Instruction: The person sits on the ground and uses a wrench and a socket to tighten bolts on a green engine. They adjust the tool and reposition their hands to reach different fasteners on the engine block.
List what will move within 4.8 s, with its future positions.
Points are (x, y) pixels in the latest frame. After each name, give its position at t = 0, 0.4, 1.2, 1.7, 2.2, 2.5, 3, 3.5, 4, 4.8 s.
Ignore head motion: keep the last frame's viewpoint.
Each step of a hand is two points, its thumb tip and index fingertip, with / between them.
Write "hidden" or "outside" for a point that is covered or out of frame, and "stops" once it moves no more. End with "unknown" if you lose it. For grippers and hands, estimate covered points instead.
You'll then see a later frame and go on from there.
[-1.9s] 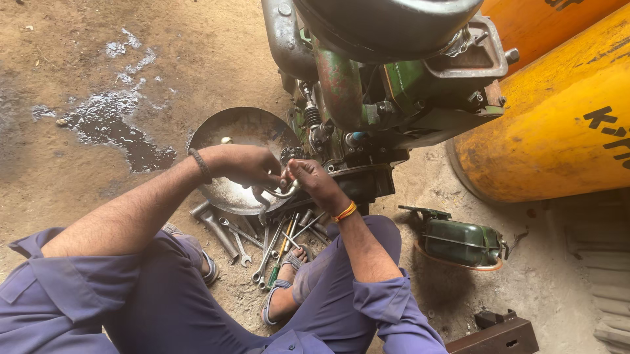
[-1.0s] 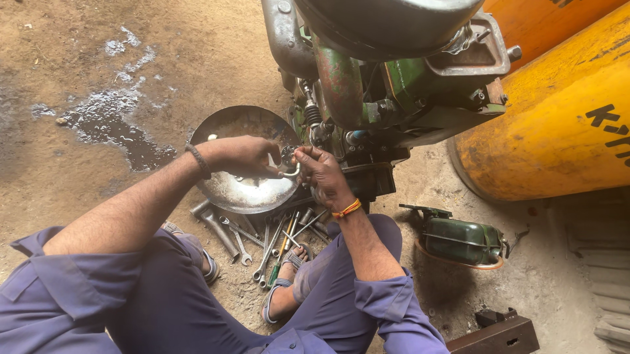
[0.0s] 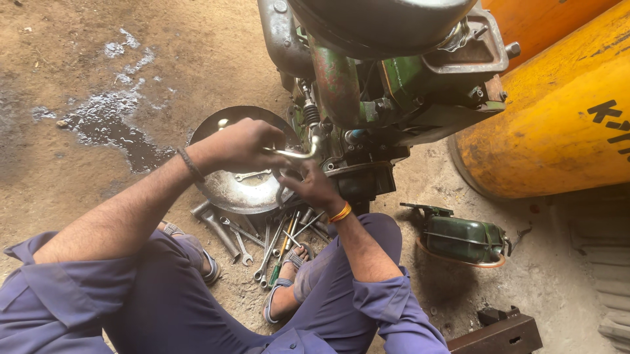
fuel hose with bent metal pipe ends: (290, 154) (305, 169) (300, 132) (307, 147) (307, 153) (308, 153) (309, 173) (277, 155) (276, 153) (270, 154)
grey braided hose: (281, 195) (281, 211) (294, 185) (297, 206) (296, 199) (300, 199) (304, 193) (309, 186) (313, 181) (310, 181)
left hand: (286, 164)/(278, 158) (299, 175)/(291, 169) (277, 132)/(269, 116) (283, 148)/(287, 135) (279, 136)/(277, 131) (283, 143)/(278, 140) (294, 173)/(283, 171) (268, 139)/(257, 136) (259, 132)/(252, 126) (251, 128)/(248, 124)
right hand: (279, 179)/(275, 159) (268, 183)/(268, 190) (298, 154)/(297, 151) (307, 159)/(309, 168) (307, 159)/(312, 171) (331, 140)/(327, 166) (356, 138)/(331, 148) (317, 145)/(310, 152) (316, 149)/(309, 144) (312, 149)/(316, 140)

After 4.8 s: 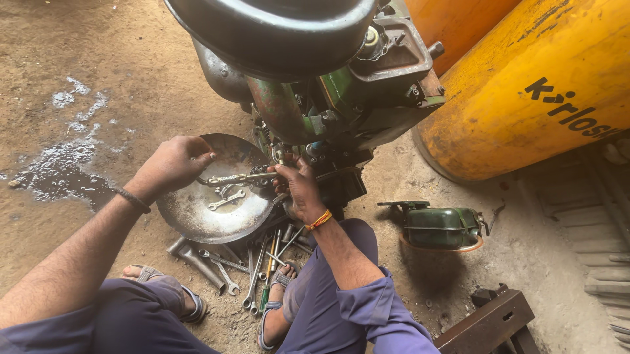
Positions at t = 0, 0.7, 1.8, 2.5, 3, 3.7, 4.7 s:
right hand: (278, 167)/(281, 157) (278, 162)/(277, 158) (281, 160)/(280, 157) (282, 160)/(281, 157) (283, 159)/(281, 156) (283, 159)/(282, 155) (287, 157)/(285, 152)

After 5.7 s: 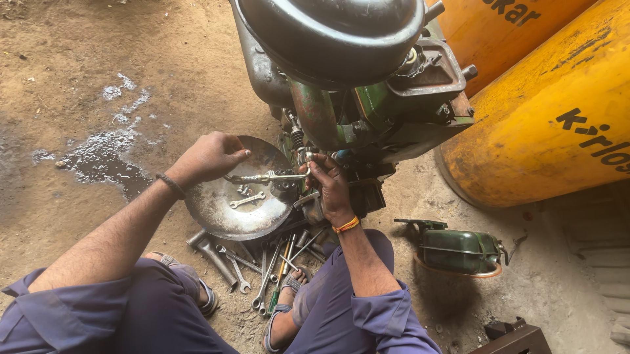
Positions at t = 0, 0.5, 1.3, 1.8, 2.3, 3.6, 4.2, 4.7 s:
fuel hose with bent metal pipe ends: (260, 178) (260, 179) (271, 200) (271, 196) (272, 177) (246, 141) (261, 154) (270, 152)
left hand: (247, 154)/(240, 153) (248, 153)/(242, 152) (253, 210)/(239, 220) (267, 221)/(252, 219) (267, 202)/(276, 197) (260, 150)/(257, 163) (273, 164)/(272, 166) (280, 155)/(277, 164)
right hand: (312, 164)/(309, 158) (303, 169)/(301, 159) (294, 175)/(291, 166) (287, 178)/(280, 166) (286, 186)/(289, 156) (296, 180)/(303, 163) (276, 200)/(267, 177) (285, 187)/(278, 177)

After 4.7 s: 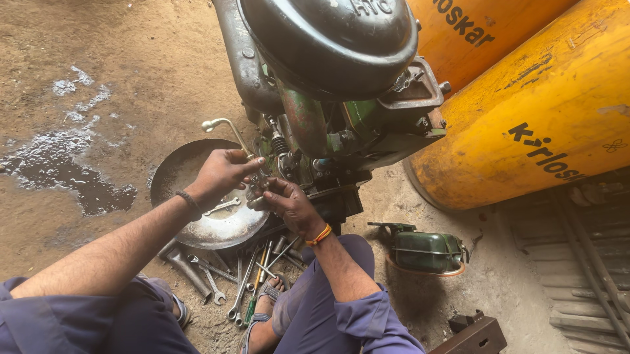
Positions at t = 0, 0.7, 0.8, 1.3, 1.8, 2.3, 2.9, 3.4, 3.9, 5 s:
left hand: (262, 161)/(258, 169) (231, 142)/(224, 145) (226, 137)/(218, 138) (236, 168)/(218, 168) (236, 153)/(228, 172) (236, 151)/(229, 164) stops
right hand: (266, 193)/(258, 183) (268, 194)/(259, 187) (269, 194)/(261, 189) (283, 180)/(277, 184) (280, 185)/(281, 176) (288, 179)/(286, 176) (287, 178)/(281, 172) stops

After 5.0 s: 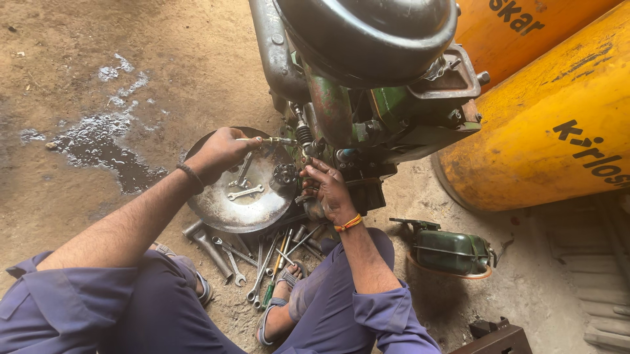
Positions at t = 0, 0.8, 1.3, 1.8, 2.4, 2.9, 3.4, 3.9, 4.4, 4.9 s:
left hand: (260, 140)/(253, 153) (260, 140)/(253, 153) (261, 140)/(252, 154) (263, 140)/(255, 154) (262, 141)/(251, 155) (262, 142)/(251, 155) (259, 145)/(248, 155) (261, 150)/(249, 158) (262, 152)/(248, 160) (262, 154)/(246, 165)

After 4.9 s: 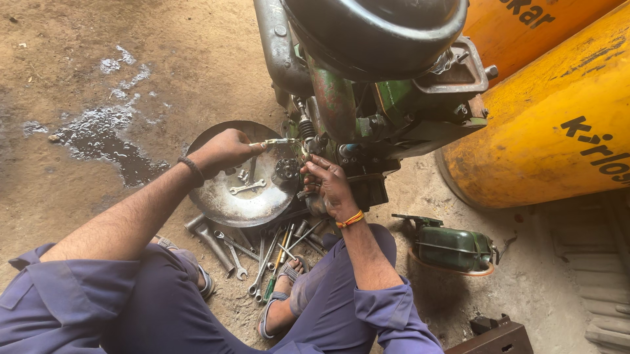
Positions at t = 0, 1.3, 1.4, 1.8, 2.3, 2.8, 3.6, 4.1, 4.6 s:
fuel hose with bent metal pipe ends: (269, 143) (268, 143) (268, 142) (272, 141) (269, 142) (269, 140) (264, 123) (267, 135) (266, 131)
left hand: (264, 148)/(248, 159) (264, 148)/(249, 158) (264, 148)/(249, 159) (268, 145)/(252, 161) (265, 144)/(249, 159) (257, 135)/(243, 148) (246, 112)/(244, 113) (258, 145)/(251, 156) (249, 131)/(246, 143)
right hand: (310, 165)/(305, 159) (310, 165)/(305, 159) (310, 165)/(305, 159) (312, 163)/(306, 157) (313, 161)/(305, 162) (304, 166)/(299, 165) (317, 155)/(307, 155) (308, 155)/(312, 141) (291, 167)/(309, 147)

